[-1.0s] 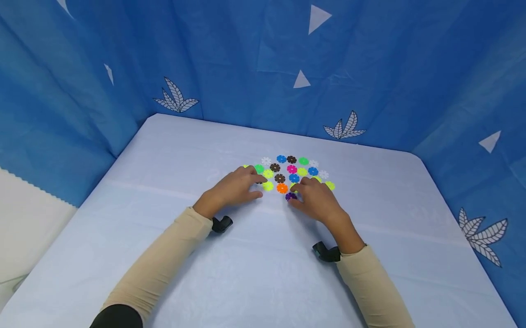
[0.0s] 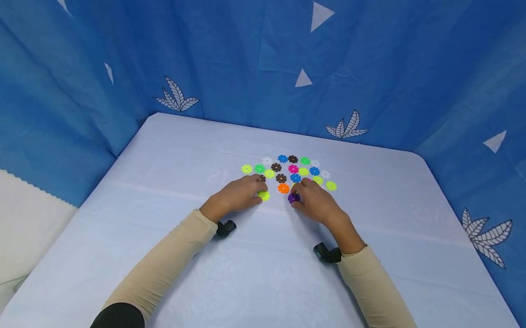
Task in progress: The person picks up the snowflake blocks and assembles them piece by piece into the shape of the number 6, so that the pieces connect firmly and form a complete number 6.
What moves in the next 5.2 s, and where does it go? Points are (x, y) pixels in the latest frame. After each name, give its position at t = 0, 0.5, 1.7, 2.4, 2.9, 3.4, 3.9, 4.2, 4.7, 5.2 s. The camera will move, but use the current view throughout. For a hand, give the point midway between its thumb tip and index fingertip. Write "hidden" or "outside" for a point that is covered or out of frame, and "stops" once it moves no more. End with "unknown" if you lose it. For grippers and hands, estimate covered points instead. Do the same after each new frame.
neon yellow snowflake block: (264, 196) (265, 198) (271, 197) (271, 202) (269, 203) (263, 201) (262, 202) (262, 203) (263, 209) (263, 209)
purple snowflake block: (293, 198) (288, 196) (280, 196) (276, 199) (273, 201) (270, 197) (268, 195) (269, 196) (271, 202) (271, 202)
neon yellow snowflake block: hidden hidden hidden hidden hidden hidden (309, 194) (305, 194) (285, 200) (281, 200)
left hand: (263, 197) (262, 198) (270, 199) (271, 204) (274, 205) (266, 202) (265, 201) (265, 202) (267, 208) (270, 208)
right hand: (291, 202) (288, 200) (279, 201) (277, 203) (275, 203) (292, 199) (311, 198) (308, 194) (287, 198) (283, 199)

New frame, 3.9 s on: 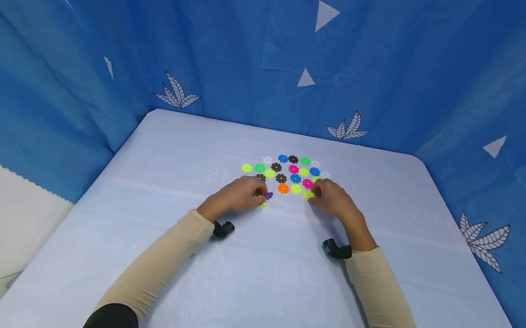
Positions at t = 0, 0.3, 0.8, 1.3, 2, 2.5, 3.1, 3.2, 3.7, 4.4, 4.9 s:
purple snowflake block: (269, 195) (269, 196) (272, 202) (272, 203) (270, 204) (270, 204) (269, 206) (269, 206) (270, 201) stops
neon yellow snowflake block: (309, 195) (305, 195) (286, 200) (281, 201) (278, 203) (278, 203) (275, 204) (275, 204) (277, 200) stops
white snowflake block: (323, 190) (323, 190) (323, 190) (323, 190) (323, 190) (323, 190) (323, 190) (323, 190) (322, 191) (321, 192) (298, 198)
right hand: (311, 199) (308, 195) (288, 199) (284, 200) (282, 203) (280, 204) (278, 205) (279, 205) (302, 189) (324, 193) (301, 198)

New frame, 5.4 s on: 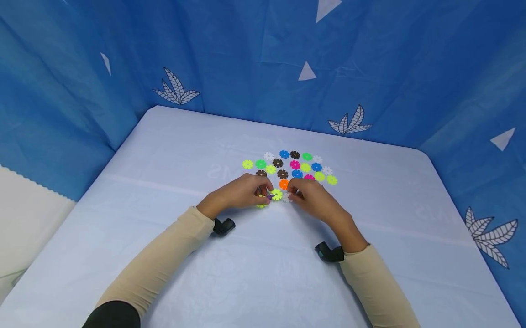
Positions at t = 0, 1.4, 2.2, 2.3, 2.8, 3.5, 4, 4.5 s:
purple snowflake block: (270, 196) (270, 197) (269, 198) (268, 198) (268, 201) (267, 206) stops
pink snowflake block: (309, 178) (309, 178) (309, 180) (309, 180) (311, 187) (292, 202) stops
right hand: (287, 198) (283, 200) (306, 186) (309, 184) (312, 190) (295, 201) stops

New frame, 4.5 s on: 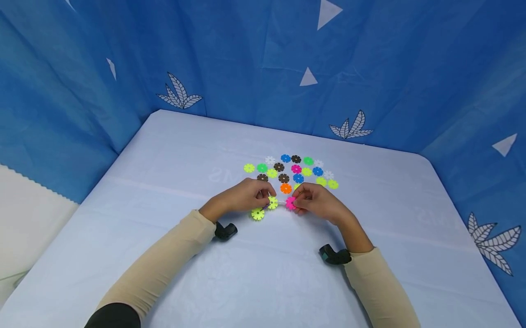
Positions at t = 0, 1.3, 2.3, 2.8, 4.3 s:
pink snowflake block: (291, 203) (287, 205) (285, 200) (283, 197) (279, 198)
neon yellow snowflake block: (297, 187) hidden (303, 194) (295, 197) (288, 198)
right hand: (293, 203) (288, 205) (302, 195) (297, 198) (291, 204)

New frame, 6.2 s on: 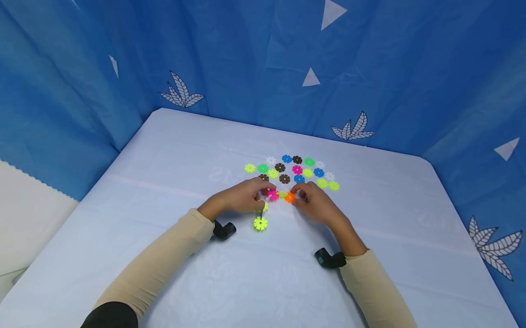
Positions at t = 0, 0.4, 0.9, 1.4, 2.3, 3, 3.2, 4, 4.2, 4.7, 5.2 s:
neon yellow snowflake block: (261, 223) (260, 223) (262, 225) (265, 228) (267, 228) (267, 224) (267, 224) (270, 229) (271, 230) (276, 234) (276, 235)
purple snowflake block: (261, 215) (261, 215) (263, 217) (265, 219) (266, 219) (267, 215) (266, 215) (269, 219) (270, 221) (273, 224) (272, 225)
neon yellow snowflake block: (334, 186) (334, 186) (334, 186) (334, 186) (334, 186) (333, 186) (333, 188) (299, 196) (298, 196) stops
right hand: (292, 199) (298, 196) (297, 195) (296, 197) (299, 193) (337, 187) (336, 189) (301, 199) (301, 200) (299, 200) (297, 202)

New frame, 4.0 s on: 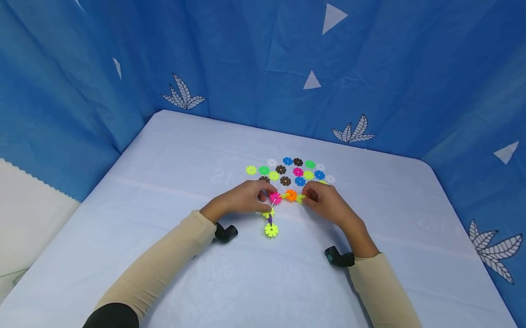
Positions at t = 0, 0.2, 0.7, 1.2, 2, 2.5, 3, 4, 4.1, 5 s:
neon yellow snowflake block: (271, 231) (272, 231) (277, 236) (277, 236) (276, 242) (273, 242) (274, 242) (276, 241) stops
purple snowflake block: (270, 220) (271, 222) (274, 226) (273, 226) (271, 232) (269, 232) (270, 232) (271, 232) stops
neon yellow snowflake block: (269, 213) (269, 214) (270, 218) (269, 218) (266, 224) stops
white snowflake block: (272, 204) (273, 206) (273, 209) (271, 209) (268, 214) stops
pink snowflake block: (276, 199) (276, 200) (276, 203) (274, 204) (269, 209) stops
neon yellow snowflake block: (323, 183) (323, 183) (323, 183) (323, 183) (323, 183) (323, 183) (323, 187) (324, 195) (317, 197) (301, 202)
right hand: (302, 201) (301, 201) (300, 202) (298, 204) (293, 205) (292, 205) (307, 194) (326, 196) (321, 197) (304, 204)

